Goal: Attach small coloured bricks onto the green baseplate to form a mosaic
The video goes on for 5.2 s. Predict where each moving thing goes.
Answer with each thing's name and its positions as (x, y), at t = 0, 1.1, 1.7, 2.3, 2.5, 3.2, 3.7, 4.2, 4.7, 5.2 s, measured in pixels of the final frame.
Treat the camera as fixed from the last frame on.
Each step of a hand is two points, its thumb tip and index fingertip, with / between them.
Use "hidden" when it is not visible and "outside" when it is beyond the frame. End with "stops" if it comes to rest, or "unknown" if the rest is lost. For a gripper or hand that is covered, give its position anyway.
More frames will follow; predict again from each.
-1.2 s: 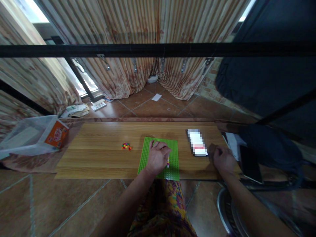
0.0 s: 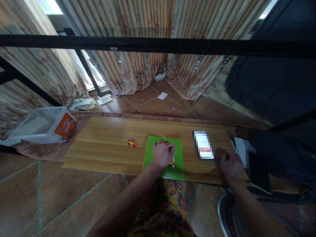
left hand: (174, 148)/(174, 151) (134, 147)/(135, 146) (143, 152)/(147, 151) (156, 152)/(159, 151) (157, 151)/(160, 150) (157, 151)/(159, 150) (159, 152)/(161, 146) (159, 151)/(161, 147) (150, 150)/(150, 144) (135, 146)/(136, 145)

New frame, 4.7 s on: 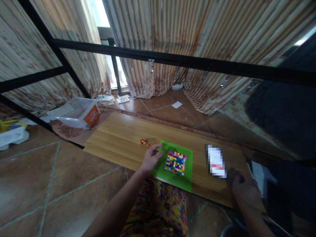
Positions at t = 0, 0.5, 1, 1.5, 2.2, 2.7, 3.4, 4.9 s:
left hand: (162, 152)/(162, 147) (148, 145)/(148, 145) (159, 150)/(160, 152) (171, 156)/(175, 157) (169, 155)/(172, 156) (171, 154)/(173, 155) (171, 154)/(173, 155) (139, 145)/(141, 142)

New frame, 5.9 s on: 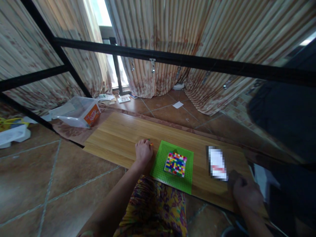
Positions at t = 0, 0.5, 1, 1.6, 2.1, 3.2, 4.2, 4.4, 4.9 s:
left hand: (151, 145)/(151, 147) (154, 147)/(154, 147) (153, 147)/(155, 150) (154, 149)/(154, 148) (151, 150)/(154, 149) (171, 155)/(171, 155) (167, 153)/(168, 153) (167, 153)/(168, 153) (173, 156)/(174, 157)

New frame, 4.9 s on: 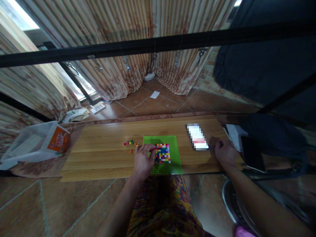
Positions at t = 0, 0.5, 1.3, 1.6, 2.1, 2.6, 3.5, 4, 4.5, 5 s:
small orange brick: (131, 151) (131, 151) (131, 151) (131, 151) (130, 153) (139, 151) (158, 148) (157, 147) hidden hidden
left hand: (155, 150)/(156, 150) (156, 149)/(157, 150) (159, 149)/(158, 145) (159, 151)/(156, 144) (130, 155)/(131, 153) (136, 153)/(139, 155) (158, 149)/(159, 149) (156, 149)/(157, 147) stops

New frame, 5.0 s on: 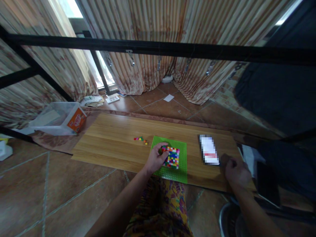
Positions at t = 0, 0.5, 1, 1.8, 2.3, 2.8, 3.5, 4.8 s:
small yellow brick: (146, 144) (151, 146) (156, 148) (170, 149) hidden hidden hidden hidden
small orange brick: (146, 141) (146, 141) (146, 141) (146, 141) (146, 141) (146, 141) hidden (174, 150)
left hand: (168, 152)/(167, 146) (145, 144)/(147, 145) (156, 150)/(157, 151) (169, 152)/(171, 153) (171, 152)/(172, 152) (170, 152)/(169, 145) (156, 144)/(156, 141) (171, 153)/(176, 153)

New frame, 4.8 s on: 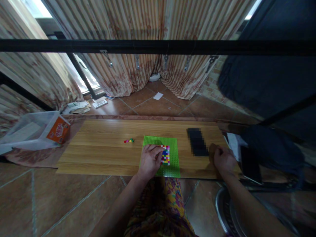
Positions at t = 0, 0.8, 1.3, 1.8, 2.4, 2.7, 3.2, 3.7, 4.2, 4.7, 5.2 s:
left hand: (162, 152)/(166, 151) (162, 151)/(166, 152) (162, 150)/(165, 151) (159, 148)/(161, 142) (163, 150)/(161, 146) (163, 149)/(161, 146) (135, 145)/(133, 142) (126, 144)/(127, 141) (127, 144)/(129, 144) (159, 151)/(162, 150) (162, 150)/(164, 149)

